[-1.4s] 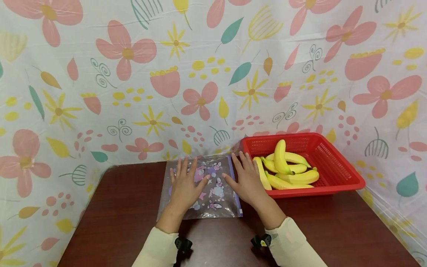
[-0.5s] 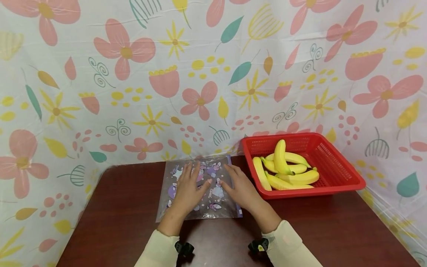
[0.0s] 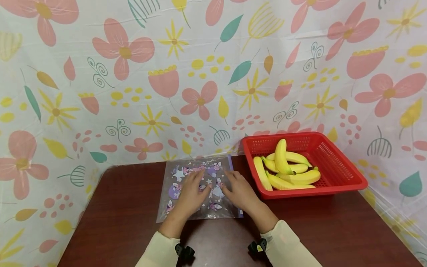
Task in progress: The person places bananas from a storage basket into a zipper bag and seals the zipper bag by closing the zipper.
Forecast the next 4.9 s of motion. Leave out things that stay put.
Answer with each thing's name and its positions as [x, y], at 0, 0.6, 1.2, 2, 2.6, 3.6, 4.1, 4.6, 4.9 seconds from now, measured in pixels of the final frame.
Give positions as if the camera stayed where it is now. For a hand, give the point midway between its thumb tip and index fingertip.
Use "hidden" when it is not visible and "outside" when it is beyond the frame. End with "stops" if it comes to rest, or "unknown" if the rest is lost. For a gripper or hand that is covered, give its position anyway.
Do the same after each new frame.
clear zipper bag with cartoon print: [200, 188] [200, 188] [199, 187] [196, 188] [195, 188] [183, 193] [182, 193] [180, 192] [180, 190]
left hand: [215, 177] [218, 186] [221, 192] [223, 196] [223, 193] [221, 183] [219, 185] [217, 185] [216, 184]
right hand: [230, 179] [238, 180] [241, 189] [239, 190] [232, 190] [221, 193] [219, 190] stops

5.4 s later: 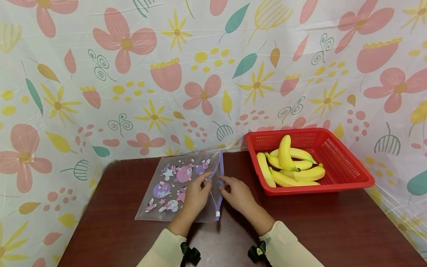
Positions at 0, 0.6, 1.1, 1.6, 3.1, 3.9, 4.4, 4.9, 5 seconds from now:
left hand: [219, 177] [215, 174] [210, 172] stops
right hand: [227, 182] [229, 184] [232, 186] [233, 187] [228, 180] [234, 174] [249, 162] [263, 156] [266, 155]

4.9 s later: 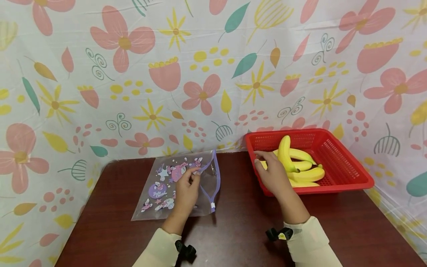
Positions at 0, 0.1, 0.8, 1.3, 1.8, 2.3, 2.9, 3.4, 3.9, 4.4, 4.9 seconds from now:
yellow banana: [284, 153] [284, 153] [284, 150] [284, 150] [287, 149] [294, 154] [295, 154] [296, 155] [295, 155] [293, 155] [290, 156]
right hand: [262, 156] [265, 155] [275, 155] [281, 155] [281, 157] [284, 161] [289, 160] [291, 162] [291, 162] [290, 159] [290, 158]

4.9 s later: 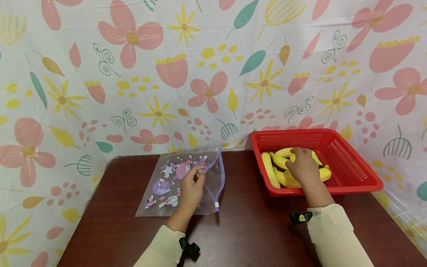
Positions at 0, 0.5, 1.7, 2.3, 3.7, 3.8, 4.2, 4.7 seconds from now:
yellow banana: [296, 156] [294, 154] [278, 150] [264, 151] [238, 165] [236, 167] [229, 173] [225, 177]
right hand: [297, 158] [296, 154] [281, 152] [268, 156] [243, 175] [241, 177] [235, 183] [232, 187]

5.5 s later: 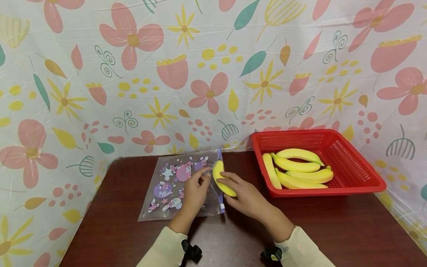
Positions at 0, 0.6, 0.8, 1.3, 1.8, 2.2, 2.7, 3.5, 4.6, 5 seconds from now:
yellow banana: [221, 179] [219, 181] [218, 182] [215, 183] [214, 183] [210, 183] [209, 181] [207, 176] stops
right hand: [228, 189] [226, 189] [225, 190] [223, 190] [224, 191] [223, 194] [222, 195] [224, 195] [223, 197] [221, 193]

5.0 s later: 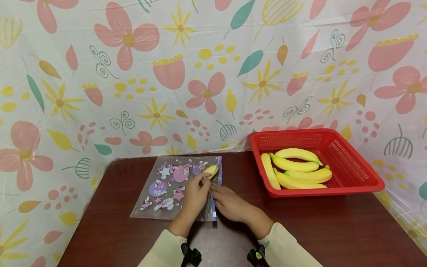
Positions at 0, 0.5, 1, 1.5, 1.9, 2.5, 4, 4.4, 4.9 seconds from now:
right hand: [219, 194] [216, 188] [213, 187] [214, 188] [217, 189] [218, 188] [253, 168] [264, 164] [271, 162]

